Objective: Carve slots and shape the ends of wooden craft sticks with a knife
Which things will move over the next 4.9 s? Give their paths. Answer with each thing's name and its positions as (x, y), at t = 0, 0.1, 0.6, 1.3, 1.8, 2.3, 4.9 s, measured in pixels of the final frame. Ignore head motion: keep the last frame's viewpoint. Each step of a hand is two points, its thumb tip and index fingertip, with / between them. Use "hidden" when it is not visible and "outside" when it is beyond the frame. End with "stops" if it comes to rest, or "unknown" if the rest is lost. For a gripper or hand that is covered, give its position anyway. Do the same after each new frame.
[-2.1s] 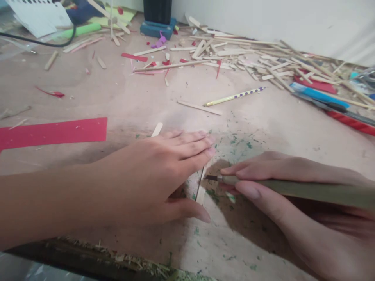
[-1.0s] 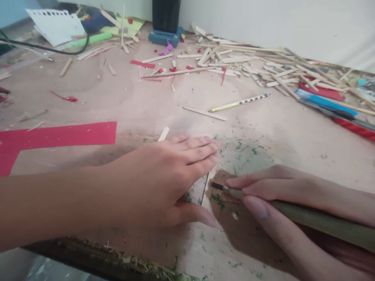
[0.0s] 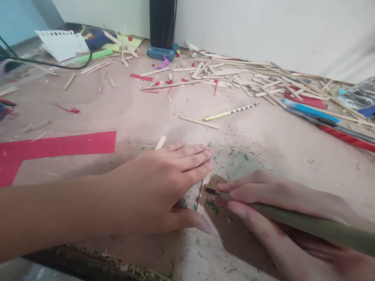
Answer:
carving knife with olive-green handle: (290, 219) (294, 221) (310, 221) (305, 200) (303, 197) (304, 200) (292, 187)
right hand: (232, 203)/(223, 201) (226, 211)/(221, 201) (240, 196)/(231, 196) (234, 191)/(232, 192) (235, 190)/(231, 191) (223, 209)/(221, 185) (230, 196)/(227, 181)

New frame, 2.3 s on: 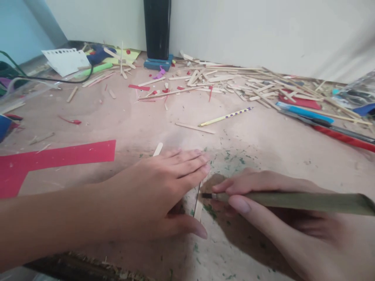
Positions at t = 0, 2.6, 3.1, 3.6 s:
carving knife with olive-green handle: (290, 201) (278, 189) (279, 189) (281, 189)
right hand: (215, 212)/(215, 188) (222, 199)/(220, 185) unknown

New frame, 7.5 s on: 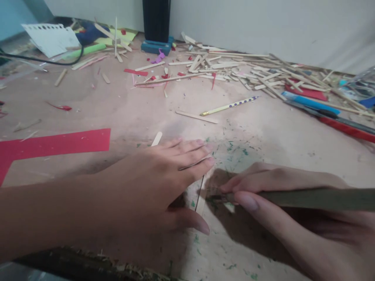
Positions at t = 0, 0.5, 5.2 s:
wooden craft stick: (203, 194) (202, 194) (212, 207)
left hand: (213, 235)/(213, 162) (214, 234)/(212, 162) (181, 182)/(188, 203)

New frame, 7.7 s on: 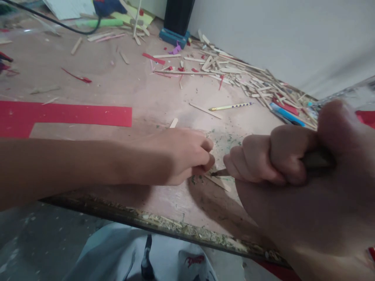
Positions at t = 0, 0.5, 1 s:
carving knife with olive-green handle: (275, 166) (270, 176) hidden

